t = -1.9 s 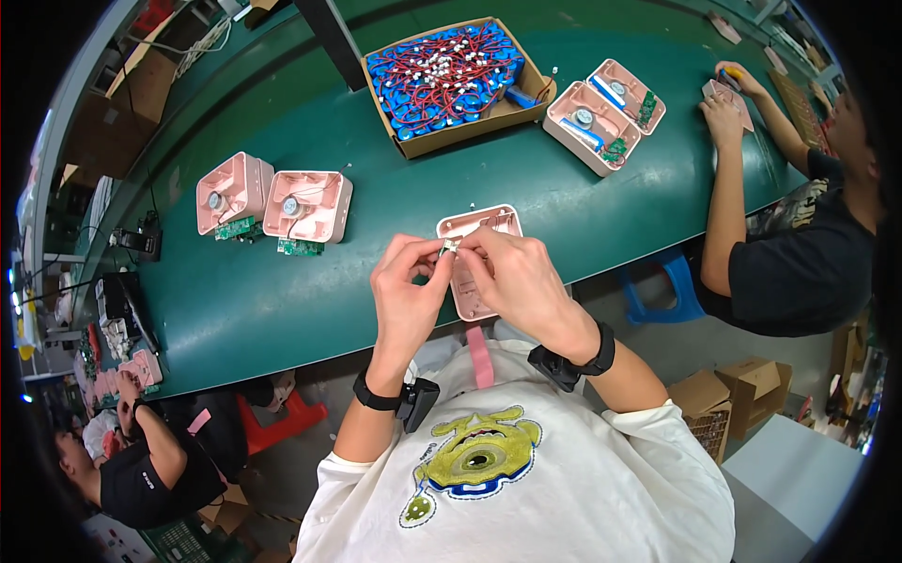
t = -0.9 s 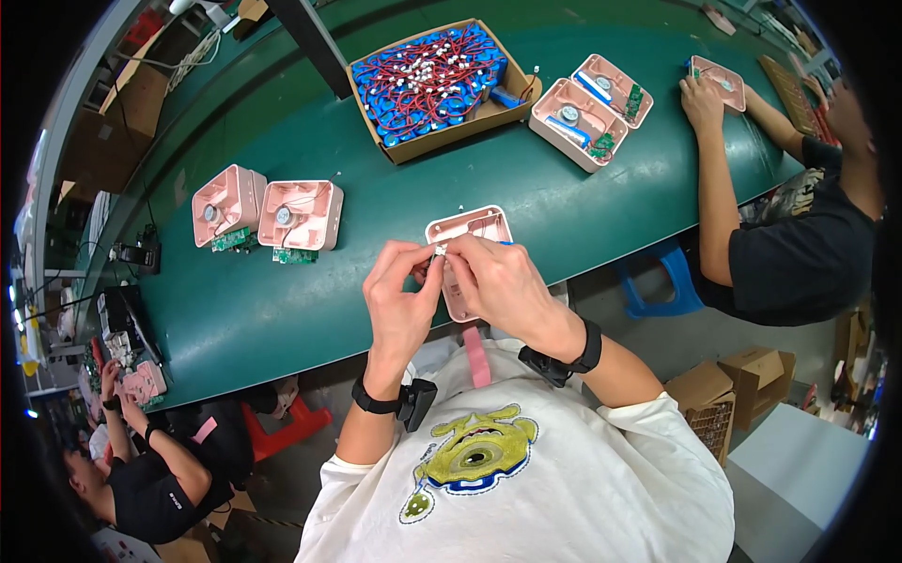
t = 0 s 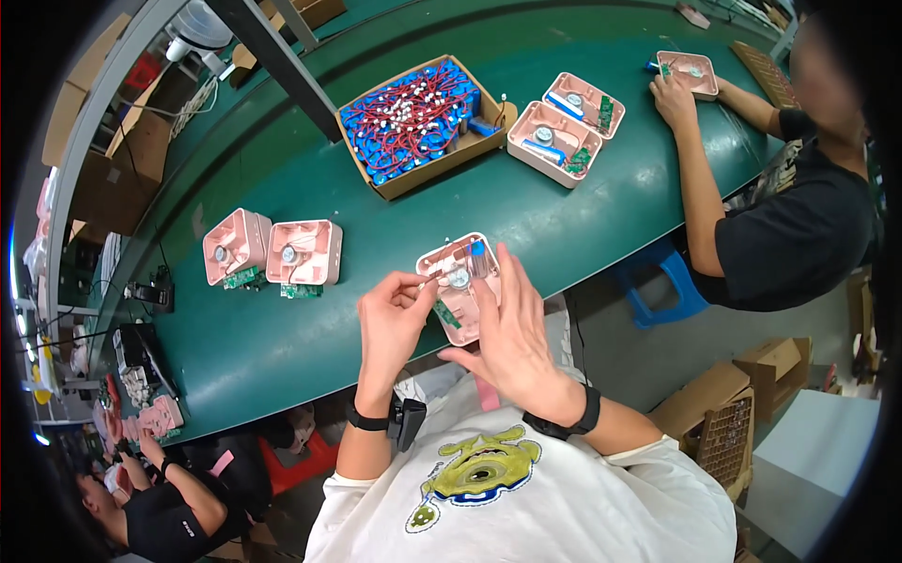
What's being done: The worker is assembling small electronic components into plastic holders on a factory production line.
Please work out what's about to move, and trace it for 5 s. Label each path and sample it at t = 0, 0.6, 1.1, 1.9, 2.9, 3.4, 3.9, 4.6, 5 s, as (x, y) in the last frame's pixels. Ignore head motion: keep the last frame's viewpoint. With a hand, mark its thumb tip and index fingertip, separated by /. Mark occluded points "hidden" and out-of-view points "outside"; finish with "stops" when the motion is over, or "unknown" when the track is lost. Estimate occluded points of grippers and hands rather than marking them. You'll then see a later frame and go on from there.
pink plastic housing with speaker: (464, 287) (462, 270) (462, 270) (462, 270) (465, 238) (471, 233) (475, 242) stops
blue cylindrical battery with wires: (479, 259) (479, 259) (480, 251) (439, 247) (453, 237) (453, 237) (455, 246) (456, 250) (459, 252)
green circuit board: (445, 311) (463, 306) (448, 273) (476, 282) (490, 275) (503, 272) (499, 272) (493, 272) (495, 279)
left hand: (434, 287)/(430, 282) (447, 287)/(441, 291) (424, 245)/(418, 249) (488, 302)/(467, 279) (475, 288)/(463, 278) (481, 296)/(474, 283) (461, 265)/(460, 222) (459, 271)/(456, 243) (468, 273)/(462, 249)
right hand: (466, 337)/(480, 281) (493, 286)/(489, 243) (489, 256)/(486, 231) (466, 271)/(448, 259) (502, 248)/(489, 216) (506, 286)/(507, 259) (501, 284)/(501, 263) (495, 296)/(501, 256) (487, 302)/(501, 253)

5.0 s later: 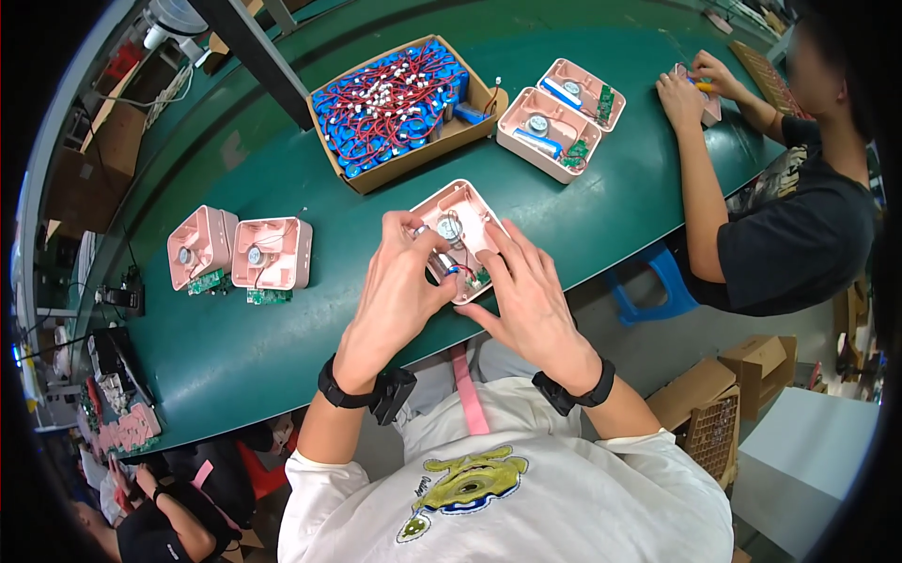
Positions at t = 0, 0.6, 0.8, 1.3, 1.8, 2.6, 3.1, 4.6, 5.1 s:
pink plastic housing with speaker: (459, 239) (458, 235) (457, 232) (459, 234) (460, 234) (461, 238) (469, 243) (473, 251) (486, 248)
blue cylindrical battery with wires: (437, 252) (439, 253) (439, 250) (440, 254) (438, 250) (434, 243) (451, 261) (452, 255) (463, 250)
green circuit board: (478, 281) (474, 274) (472, 273) (468, 272) (487, 274) (498, 274) (505, 274) (495, 290) (581, 123)
left hand: (447, 275)/(441, 249) (439, 259)/(447, 248) (436, 263)/(445, 253) (433, 250)/(447, 241) (452, 274)/(471, 255) (468, 295)/(482, 267) (449, 274)/(451, 255) (466, 289)/(459, 284) (453, 287)/(458, 273)
right hand: (469, 307)/(484, 253) (478, 299)/(484, 254) (478, 297)/(483, 252) (467, 288)/(468, 252) (494, 284)/(488, 265) (493, 294)/(491, 279) (503, 289)/(495, 277) (516, 307)/(504, 291) (493, 318)/(515, 275)

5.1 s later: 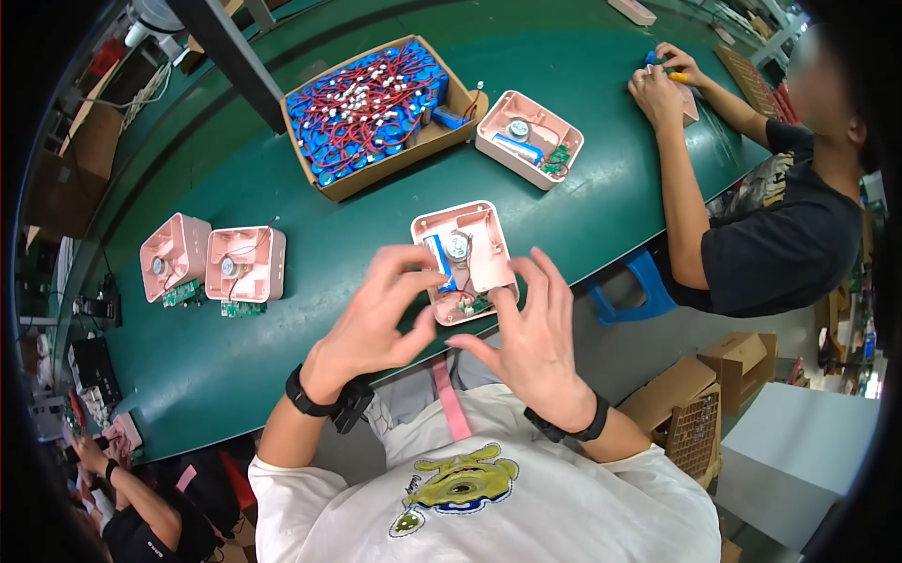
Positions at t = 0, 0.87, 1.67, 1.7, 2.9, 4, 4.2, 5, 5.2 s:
pink plastic housing with speaker: (464, 260) (520, 142) (521, 120) stops
pink plastic housing with speaker: (245, 265) (245, 265) (328, 272) (332, 272) (447, 260) stops
blue cylindrical battery with wires: (440, 263) (516, 153) (518, 127) stops
green circuit board: (244, 307) (244, 307) (289, 303) (293, 305) (389, 258) (395, 264) (391, 263) stops
left hand: (430, 301)/(435, 287) (221, 312)/(203, 303) (313, 306)/(285, 267) (321, 307)/(292, 268) (407, 246)/(404, 231) (407, 250)/(406, 236) (409, 252)/(405, 236) (411, 262)/(407, 246) (412, 264)/(406, 247)
right hand: (472, 331)/(494, 288) (528, 180)/(563, 147) (394, 297)/(386, 274) (398, 303)/(389, 282) (450, 211)/(430, 208) (449, 220)/(451, 220) (434, 243)/(442, 239) (429, 249)/(434, 242) (429, 252)/(435, 246)

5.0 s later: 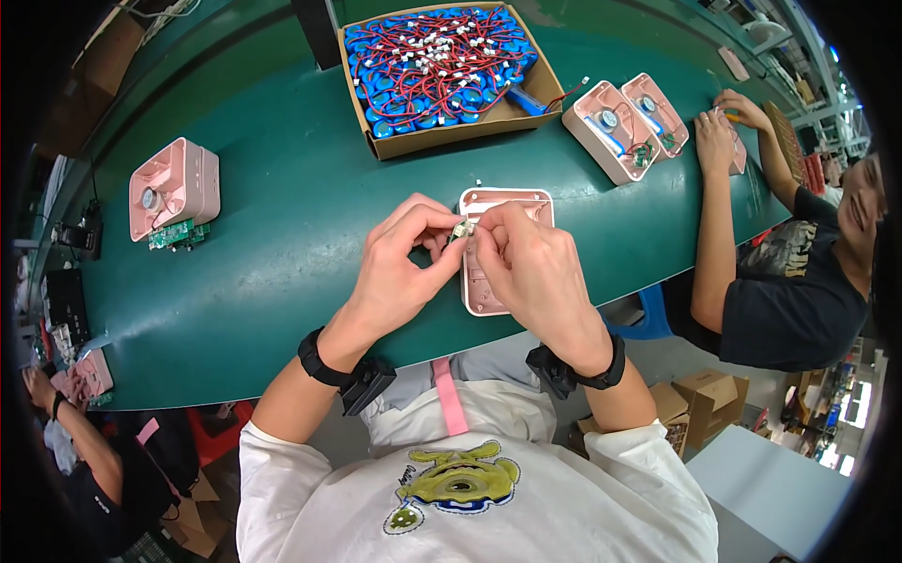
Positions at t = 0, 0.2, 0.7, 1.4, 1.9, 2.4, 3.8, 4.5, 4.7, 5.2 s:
green circuit board: (454, 239) (455, 241) (451, 241) (441, 243) (431, 249) (447, 246) (462, 238) (462, 245) (461, 247) (454, 261)
blue cylindrical battery with wires: (526, 101) (526, 101) (526, 101) (536, 98) (550, 204) (552, 228) hidden hidden hidden hidden
left hand: (457, 244)/(456, 227) (458, 247)/(457, 228) (461, 244)/(457, 228) (452, 234)/(450, 217) (444, 233)/(444, 217) (452, 238)/(454, 221) (464, 242)/(466, 224) (466, 248)/(460, 239) (467, 248)/(460, 238) (471, 253)/(467, 243)
right hand: (482, 236)/(490, 230) (482, 239)/(490, 234) (479, 233)/(485, 227) (575, 69)/(565, 62) (612, 132)/(583, 121) (586, 184)/(576, 181) (495, 240)/(500, 236) stops

